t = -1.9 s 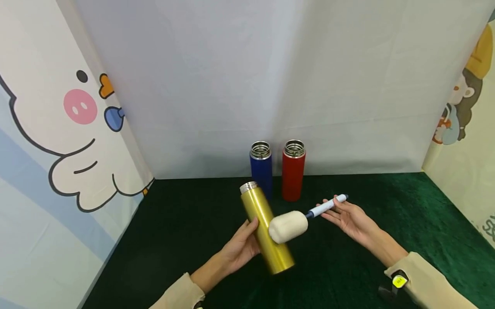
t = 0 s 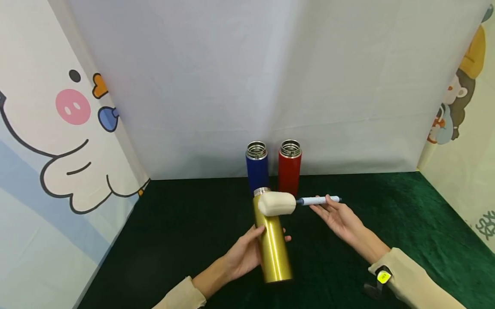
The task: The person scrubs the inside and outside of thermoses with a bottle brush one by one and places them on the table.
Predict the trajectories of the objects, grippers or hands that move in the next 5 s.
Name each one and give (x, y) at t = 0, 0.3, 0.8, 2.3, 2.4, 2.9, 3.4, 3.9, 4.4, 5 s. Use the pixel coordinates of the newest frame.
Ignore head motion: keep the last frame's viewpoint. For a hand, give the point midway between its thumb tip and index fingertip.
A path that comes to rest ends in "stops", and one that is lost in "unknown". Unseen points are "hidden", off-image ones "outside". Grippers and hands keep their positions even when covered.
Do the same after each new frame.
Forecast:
gold thermos: (271, 236) (269, 236) (266, 227) (263, 226) (261, 226) (264, 228) (262, 233) (255, 222) (245, 217) (247, 213)
sponge bottle brush with light blue handle: (298, 202) (297, 195) (307, 229) (300, 215) (306, 222) (304, 226) (289, 196) (314, 223) (320, 226) (308, 233)
left hand: (264, 215) (262, 216) (256, 214) (254, 214) (252, 214) (253, 215) (253, 217) (245, 211) (235, 205) (238, 202)
right hand: (319, 192) (319, 191) (320, 203) (318, 202) (320, 205) (315, 202) (313, 193) (325, 204) (333, 201) (326, 196)

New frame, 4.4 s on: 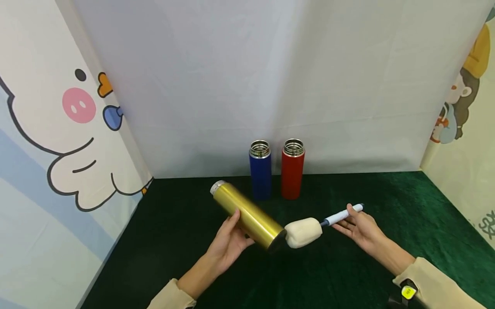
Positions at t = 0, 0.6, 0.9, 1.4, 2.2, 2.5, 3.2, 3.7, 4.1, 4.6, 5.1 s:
gold thermos: (248, 215) (251, 211) (254, 213) (252, 211) (234, 206) (214, 187) (201, 176) stops
sponge bottle brush with light blue handle: (323, 225) (310, 232) (311, 228) (305, 233) (325, 220) (332, 221) (331, 223) (333, 225) (334, 226) (338, 229) (344, 230)
left hand: (238, 204) (241, 200) (244, 202) (243, 202) (229, 198) (214, 185) (201, 173) (199, 180) (221, 193) (251, 174) (255, 171)
right hand: (336, 200) (329, 195) (325, 186) (319, 194) (336, 199) (344, 201) (344, 202) (345, 203) (345, 203) (352, 205) (356, 205)

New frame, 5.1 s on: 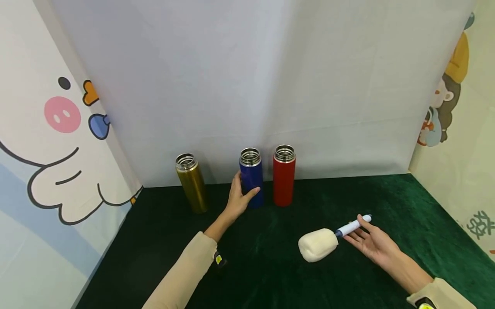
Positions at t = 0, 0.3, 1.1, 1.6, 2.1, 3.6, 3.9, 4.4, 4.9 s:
blue thermos: (251, 178) (252, 190) (265, 226) stops
sponge bottle brush with light blue handle: (337, 234) (338, 232) (321, 178) (308, 173) (288, 179) (269, 200) (267, 205) stops
left hand: (247, 177) (248, 188) (259, 221) stops
right hand: (348, 209) (350, 207) (345, 156) (350, 129) (310, 122) (263, 166) (258, 192) (259, 180) (258, 191)

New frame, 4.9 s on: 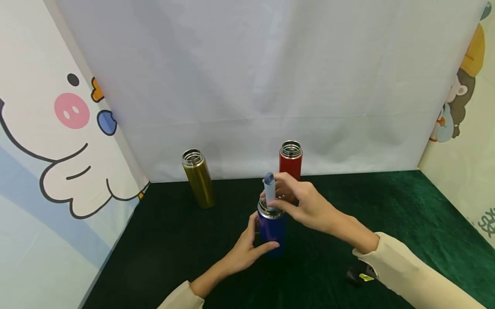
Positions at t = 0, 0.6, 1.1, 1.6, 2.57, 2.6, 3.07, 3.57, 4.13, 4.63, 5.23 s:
blue thermos: (271, 225) (273, 225) (272, 224) (271, 225) (273, 224) (272, 225) (274, 224) (277, 225) (276, 225) (272, 226) (271, 211)
sponge bottle brush with light blue handle: (271, 199) (281, 198) (274, 201) (272, 201) (285, 197) (285, 197) (288, 192) (295, 183) (299, 175) (316, 169) (335, 162)
right hand: (265, 188) (280, 164) (269, 186) (265, 189) (290, 156) (290, 156) (297, 145) (313, 127) (321, 116) unknown

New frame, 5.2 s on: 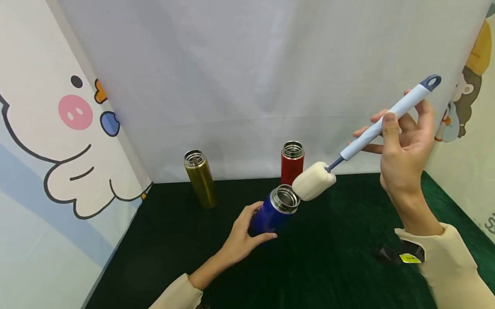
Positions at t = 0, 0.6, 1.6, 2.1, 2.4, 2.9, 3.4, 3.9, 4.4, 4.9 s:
blue thermos: (273, 212) (262, 214) (260, 226) (258, 221) (260, 224) (263, 229) (255, 223) (266, 230) (270, 226) (258, 219)
sponge bottle brush with light blue handle: (337, 162) (329, 187) (324, 185) (327, 205) (326, 198) (326, 188) (327, 196) (317, 184) (309, 188) (312, 225)
left hand: (266, 214) (255, 216) (250, 224) (249, 220) (251, 223) (253, 227) (250, 216) (259, 220) (262, 216) (251, 209)
right hand: (382, 105) (364, 140) (363, 155) (359, 161) (361, 160) (369, 162) (363, 163) (351, 166) (334, 176) (330, 199)

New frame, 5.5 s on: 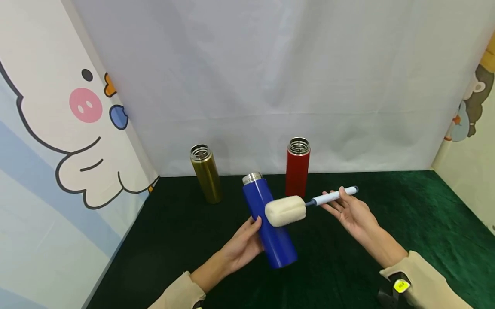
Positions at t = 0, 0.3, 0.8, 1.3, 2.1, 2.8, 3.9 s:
sponge bottle brush with light blue handle: (310, 203) (302, 179) (307, 210) (318, 232) (302, 193) (324, 234) (316, 214)
right hand: (330, 183) (328, 171) (325, 191) (329, 203) (323, 188) (330, 206) (330, 199)

